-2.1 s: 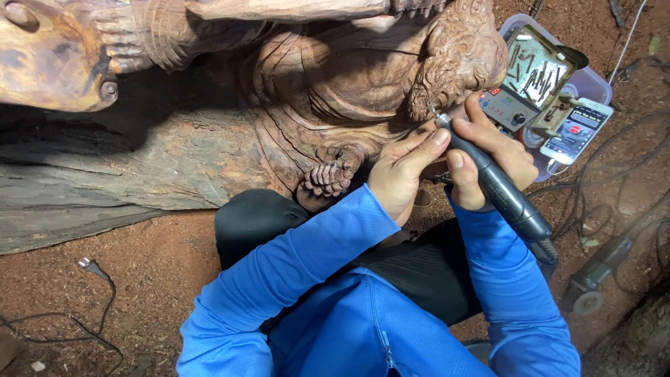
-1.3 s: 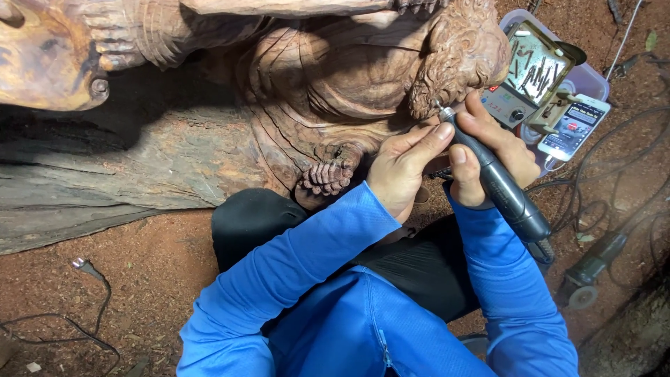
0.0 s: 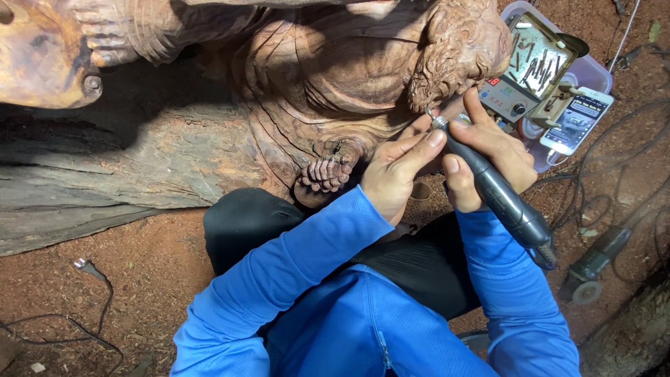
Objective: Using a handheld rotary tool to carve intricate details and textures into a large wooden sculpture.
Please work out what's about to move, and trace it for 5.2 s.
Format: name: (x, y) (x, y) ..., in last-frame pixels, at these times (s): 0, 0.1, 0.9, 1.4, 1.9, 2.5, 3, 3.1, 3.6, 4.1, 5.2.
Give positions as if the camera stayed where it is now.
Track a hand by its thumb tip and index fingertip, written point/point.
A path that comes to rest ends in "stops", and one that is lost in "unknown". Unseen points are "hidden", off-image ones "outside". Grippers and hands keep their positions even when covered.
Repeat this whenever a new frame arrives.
black handheld rotary carving tool: (494, 185) (493, 185) (482, 189) (485, 190) (484, 186) (491, 189) (530, 178) (531, 172) (525, 158) (522, 162) (537, 164)
left hand: (441, 134)/(454, 127) (440, 135)/(452, 129) (431, 127)/(444, 130) (433, 131)/(446, 134) (436, 130)/(448, 129) (439, 132)/(450, 129) (456, 134)/(475, 118) (453, 127)/(475, 93) (442, 111)/(445, 125) (444, 115)/(446, 106) (444, 112)/(461, 117)
right hand: (452, 157)/(454, 129) (448, 154)/(451, 125) (440, 153)/(445, 127) (441, 155)/(443, 127) (445, 152)/(448, 123) (448, 155)/(451, 128) (481, 150)/(482, 116) (478, 146)/(481, 111) (456, 141)/(454, 119) (455, 137)/(451, 117) (471, 132)/(466, 112)

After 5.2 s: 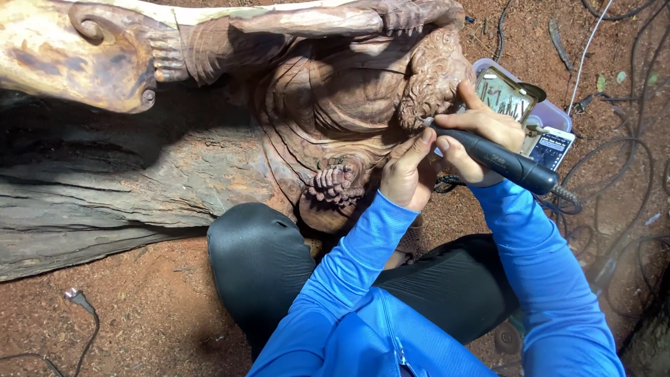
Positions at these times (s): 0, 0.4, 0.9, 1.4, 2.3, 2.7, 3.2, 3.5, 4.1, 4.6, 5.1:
black handheld rotary carving tool: (496, 159) (495, 164) (495, 163) (495, 163) (493, 160) (462, 174) (471, 201) (488, 194) (475, 192) (461, 190) (469, 185)
left hand: (424, 133)/(436, 136) (428, 139)/(435, 138) (426, 138)/(436, 137) (426, 138)/(439, 139) (424, 133)/(437, 138) (409, 139)/(419, 142) (432, 154)/(455, 140) (438, 154)/(460, 138) (418, 171)/(440, 169) (406, 162)/(424, 168) (431, 152)/(451, 158)
right hand: (445, 136)/(439, 123) (443, 141)/(437, 127) (442, 141)/(438, 126) (443, 140)/(438, 125) (440, 134)/(436, 119) (433, 149)/(432, 127) (457, 174)/(459, 142) (502, 164)/(493, 134) (490, 149)/(504, 150) (478, 149)/(494, 147) (462, 146)/(479, 146)

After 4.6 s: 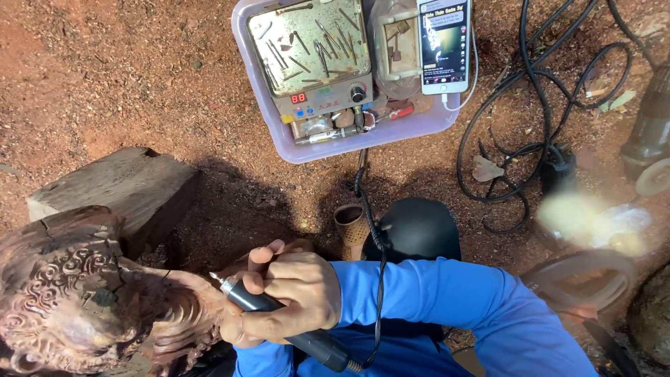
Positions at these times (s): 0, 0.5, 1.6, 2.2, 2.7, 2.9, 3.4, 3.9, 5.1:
black handheld rotary carving tool: (285, 323) (284, 319) (278, 363) (274, 373) (279, 347) (281, 339) (286, 325) (301, 357) (260, 358)
left hand: (235, 305)/(264, 284) (238, 293)/(262, 284) (228, 334)/(252, 325) (229, 344)/(251, 326) (238, 319)/(246, 319) (235, 301)/(260, 304) (241, 297)/(264, 287) (252, 320)/(281, 302) (220, 317)/(217, 287)
right hand: (246, 307)/(241, 320) (240, 299)/(242, 306) (228, 346)/(223, 365) (224, 372)/outside (238, 335)/(235, 338) (242, 320)/(242, 311) (241, 304)/(240, 318) (256, 360)/(236, 347) (211, 368)/(191, 348)

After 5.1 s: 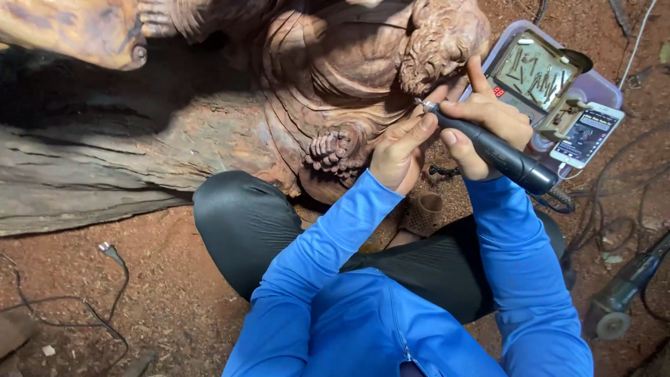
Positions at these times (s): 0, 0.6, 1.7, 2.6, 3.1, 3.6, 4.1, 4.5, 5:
black handheld rotary carving tool: (493, 150) (494, 147) (507, 141) (508, 141) (511, 138) (510, 140) (506, 138) (508, 141) (511, 144)
left hand: (429, 121)/(445, 100) (438, 115)/(453, 90) (444, 114)/(462, 111) (442, 112)/(461, 105) (445, 113)/(462, 101) (442, 112)/(457, 101) (443, 108)/(460, 101) (440, 112)/(455, 106) (440, 120)/(458, 110)
right hand: (450, 132)/(446, 107) (452, 127)/(450, 103) (462, 125)/(461, 99) (461, 124)/(463, 94) (466, 122)/(467, 93) (460, 122)/(464, 93) (461, 119)/(464, 89) (458, 124)/(461, 93) (460, 126)/(459, 101)

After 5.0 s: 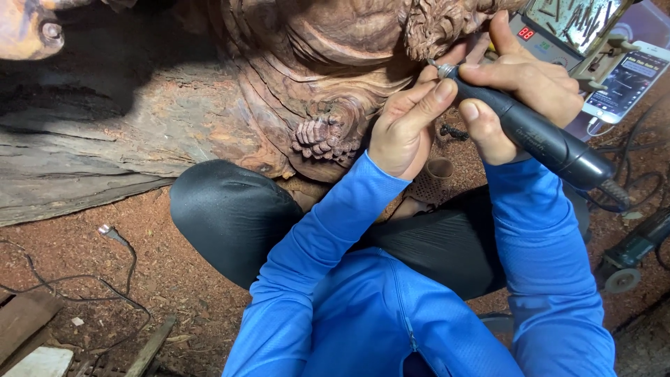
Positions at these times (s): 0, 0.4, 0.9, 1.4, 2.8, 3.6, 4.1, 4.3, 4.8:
black handheld rotary carving tool: (529, 127) (524, 127) (528, 132) (512, 148) (513, 141) (521, 140) (519, 145) (522, 141) (524, 140)
left hand: (443, 91)/(465, 78) (439, 91)/(462, 80) (449, 91)/(473, 83) (437, 98)/(456, 90) (437, 93)/(463, 64) (446, 88)/(466, 74) (451, 91)/(475, 99) (450, 89)/(471, 90) (445, 94)/(465, 89)
right hand: (468, 104)/(469, 69) (464, 104)/(466, 72) (475, 107)/(472, 74) (454, 116)/(457, 86) (434, 104)/(451, 73) (454, 94)/(474, 68) (452, 96)/(476, 67) (454, 93)/(476, 68) (455, 102)/(470, 69)

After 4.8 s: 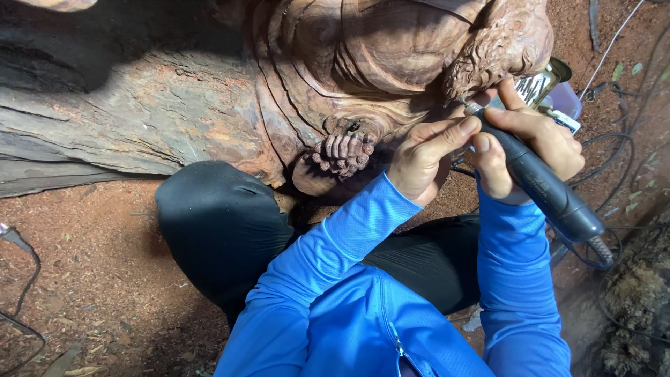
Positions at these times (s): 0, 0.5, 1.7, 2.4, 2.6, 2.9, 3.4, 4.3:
black handheld rotary carving tool: (535, 175) (539, 173) (519, 167) (511, 174) (509, 178) (487, 178) (532, 194) (511, 164)
left hand: (467, 128)/(483, 126) (470, 123)/(485, 123) (472, 112)/(484, 121) (460, 133)/(472, 128) (455, 129)/(476, 131) (439, 124)/(454, 104) (483, 149)/(506, 143) (481, 105)/(490, 118)
right hand: (485, 135)/(496, 110) (489, 131)/(504, 106) (483, 122)/(492, 96) (484, 151)/(486, 114) (482, 151)/(482, 119) (469, 148)/(471, 114) (495, 164)/(504, 138) (515, 109)/(536, 90)

